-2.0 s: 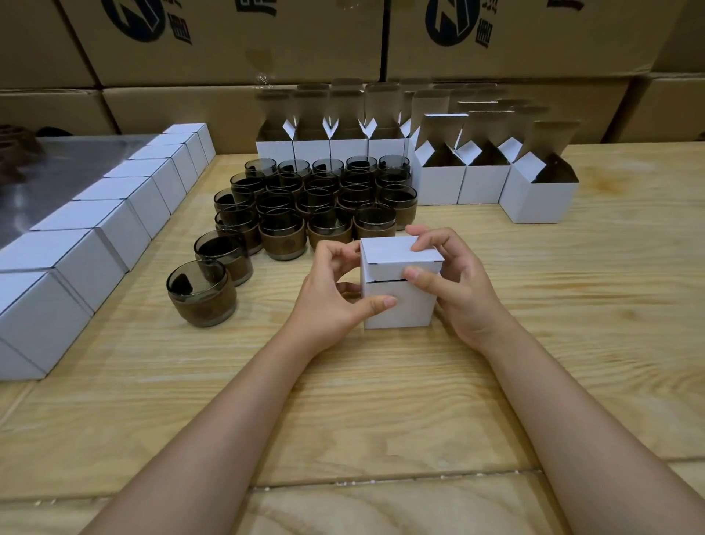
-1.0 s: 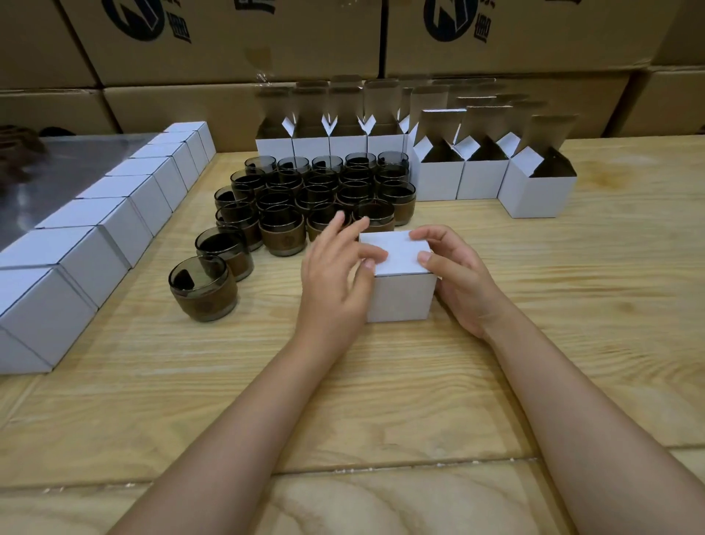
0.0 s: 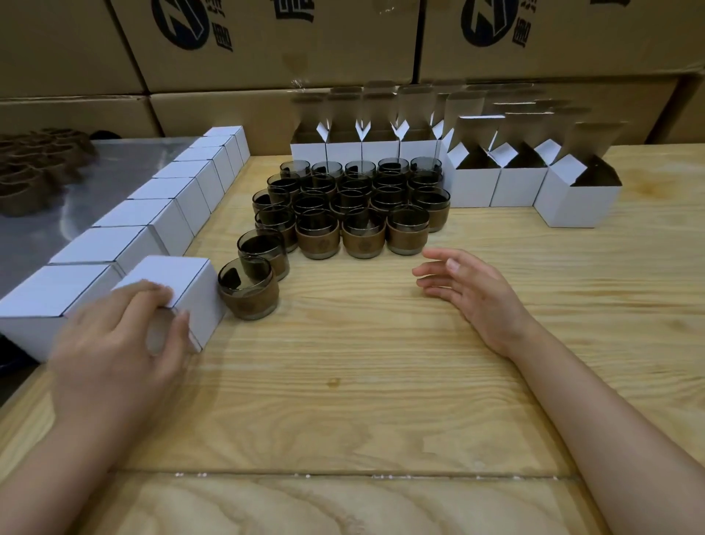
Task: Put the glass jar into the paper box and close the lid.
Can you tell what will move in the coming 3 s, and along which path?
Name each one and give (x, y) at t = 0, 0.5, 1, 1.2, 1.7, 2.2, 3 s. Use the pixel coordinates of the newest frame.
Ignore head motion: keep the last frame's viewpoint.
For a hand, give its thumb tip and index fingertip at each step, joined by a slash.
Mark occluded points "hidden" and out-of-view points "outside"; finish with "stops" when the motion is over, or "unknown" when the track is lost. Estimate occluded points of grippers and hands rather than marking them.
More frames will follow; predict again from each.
white paper box: (171, 300) (219, 221) (230, 185) stops
white paper box: (578, 193) (578, 193) (578, 193) (578, 193) (578, 193) (578, 193) (559, 207)
left hand: (174, 304)/(161, 295) (196, 249)/(208, 213) (216, 210)/(227, 173) (217, 217)/(222, 172) (391, 259)/(402, 233) (404, 287)/(418, 280) (405, 289)/(416, 282)
right hand: (442, 264)/(421, 255) (444, 263)/(424, 253) (443, 262)/(426, 253) (446, 265)/(426, 253) (441, 268)/(425, 259) (478, 227)/(472, 217) (568, 195)/(562, 198)

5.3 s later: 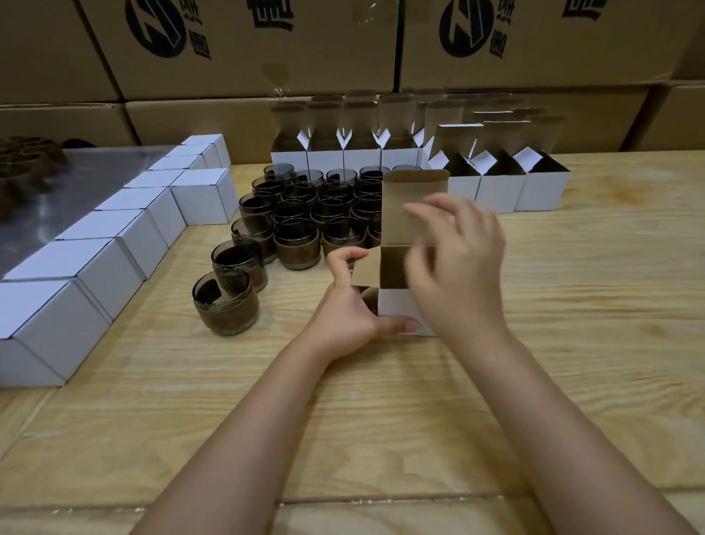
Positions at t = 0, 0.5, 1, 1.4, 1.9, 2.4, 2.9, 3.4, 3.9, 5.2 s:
white paper box: (405, 292) (410, 288) (414, 285) (415, 294) (414, 293) (414, 291) (413, 289) (413, 289) (410, 285) (269, 321)
smoked glass jar with brown sleeve: (227, 302) (223, 310) (290, 244) (410, 246) (408, 272) (405, 271) (405, 271) hidden hidden hidden
right hand: (421, 244)/(409, 210) (209, 312)/(238, 299) (262, 232)/(287, 195) (389, 230)/(407, 209) (388, 281)/(408, 254) (493, 227)/(484, 202) (429, 261)/(431, 230) (416, 270)/(428, 241) (416, 272)/(422, 252) (428, 258)/(407, 247)

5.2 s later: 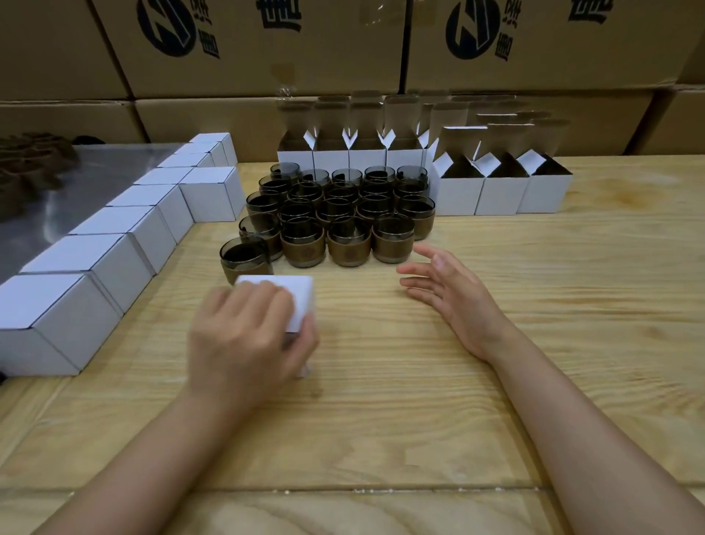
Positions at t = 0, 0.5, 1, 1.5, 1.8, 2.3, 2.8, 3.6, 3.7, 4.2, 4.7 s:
white paper box: (278, 317) (184, 266) (203, 211) (216, 193) stops
white paper box: (456, 186) (456, 186) (456, 186) (456, 186) (456, 186) (456, 186) (454, 186) (449, 213) (425, 239) (393, 278) (405, 286)
left hand: (302, 301)/(275, 316) (174, 257)/(174, 255) (187, 240)/(196, 209) (196, 219)/(207, 177) (275, 177)/(288, 167) (366, 282)/(375, 285) (367, 281)/(374, 286) (378, 260)/(377, 270) (378, 251)/(376, 258) (395, 260)/(370, 225) (388, 268)/(392, 223)
right hand: (431, 258)/(411, 247) (430, 262)/(408, 255) (437, 257)/(410, 253) (435, 260)/(416, 250) (426, 263)/(412, 254) (421, 266)/(411, 254) (463, 202)/(458, 199) (483, 222)/(474, 217) (454, 249)/(447, 245) (407, 275)/(401, 266) (457, 262)/(456, 268)

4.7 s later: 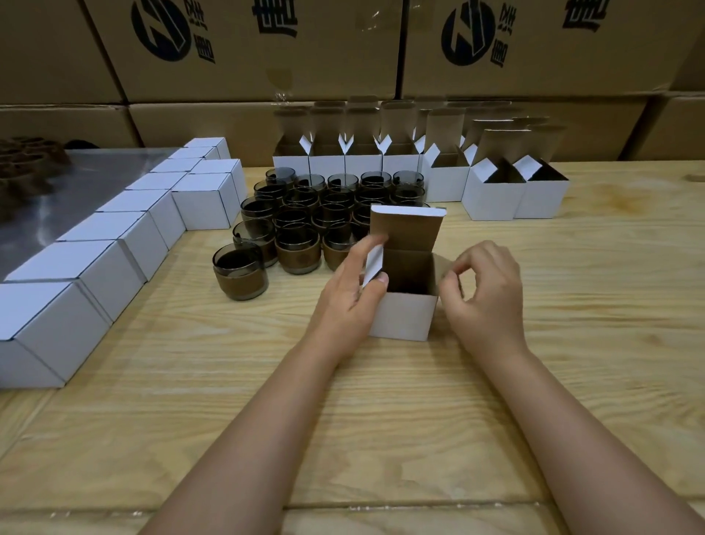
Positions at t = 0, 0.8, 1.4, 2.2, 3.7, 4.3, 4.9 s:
white paper box: (401, 295) (399, 297) (406, 302) (409, 302) (418, 300) stops
smoked glass jar with brown sleeve: (338, 245) (338, 245) (339, 248) (346, 199) (410, 282) (410, 282) hidden
left hand: (384, 275)/(388, 230) (366, 270)/(387, 255) (381, 272)/(398, 244) (382, 270)/(399, 244) (384, 271)/(397, 245) (344, 241)/(365, 221) (389, 267)/(396, 252)
right hand: (454, 269)/(452, 275) (444, 270)/(413, 244) (330, 227)/(341, 215) (336, 191)/(345, 192) (504, 213)/(499, 197) (430, 266)/(418, 250) (431, 278)/(429, 253)

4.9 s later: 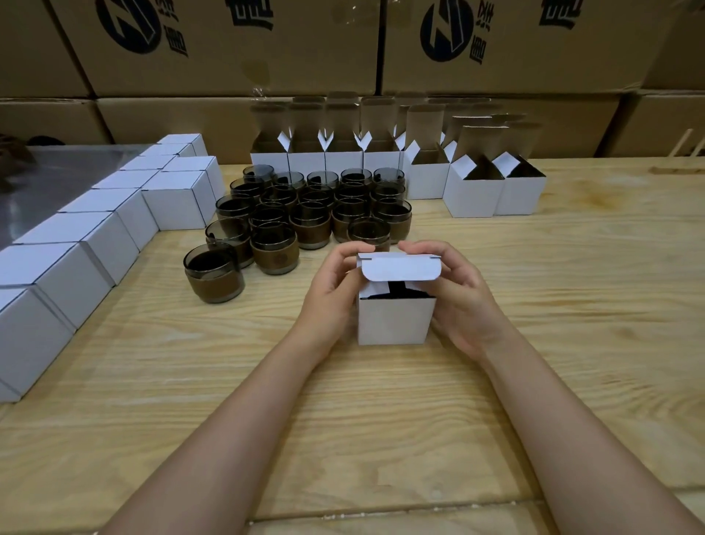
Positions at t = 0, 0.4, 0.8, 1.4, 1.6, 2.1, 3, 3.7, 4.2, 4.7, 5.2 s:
white paper box: (395, 301) (395, 299) (393, 300) (393, 297) (385, 291) (147, 325) (177, 206) (179, 196) stops
white paper box: (474, 189) (474, 189) (474, 189) (474, 189) (474, 189) (474, 189) (474, 189) (474, 189) (474, 189) (469, 188) (473, 217)
left hand: (367, 266)/(374, 251) (367, 264)/(377, 252) (374, 269)/(378, 252) (375, 276)/(383, 248) (427, 312)/(387, 287) (170, 332)/(142, 322) (166, 227)/(174, 191) (263, 183)/(280, 171) (357, 290)/(369, 290) (357, 288)/(368, 288) (362, 285)/(369, 280)
right hand: (408, 277)/(405, 252) (404, 286)/(403, 272) (399, 291)/(398, 275) (413, 281)/(403, 239) (431, 249)/(415, 234) (425, 269)/(404, 250) (422, 274)/(402, 253) (419, 275)/(402, 255) (421, 260)/(408, 252) (479, 197)/(478, 192) (486, 213)/(489, 225)

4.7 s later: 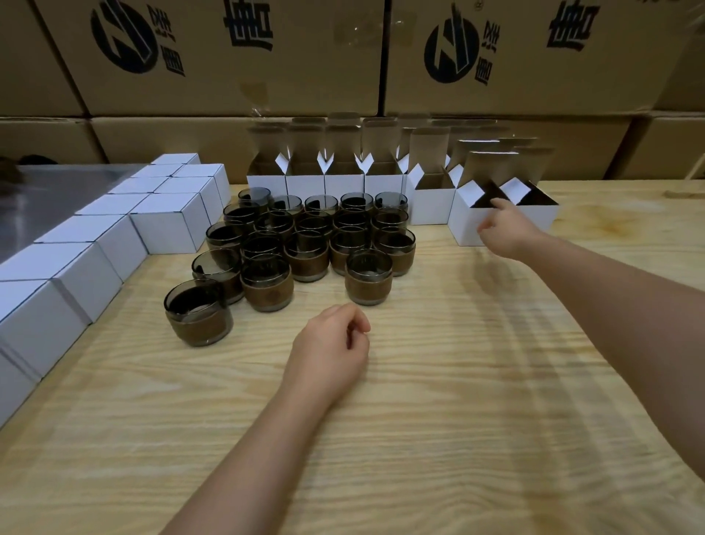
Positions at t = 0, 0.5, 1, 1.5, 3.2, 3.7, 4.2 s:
white paper box: (477, 215) (482, 251) (365, 331) (368, 333) hidden hidden (401, 340)
smoked glass jar with brown sleeve: (199, 313) (199, 313) (199, 313) (199, 313) (199, 313) (193, 339) (307, 264)
left hand: (356, 329)/(368, 329) (361, 326)/(369, 321) (357, 302)/(334, 265) (337, 296)/(333, 265) unknown
right hand: (487, 225)/(486, 219) (497, 247)/(500, 259) (363, 340)/(367, 354) (413, 301)/(397, 288) (229, 271)/(243, 243) (159, 337)/(223, 335) (296, 258)/(292, 199)

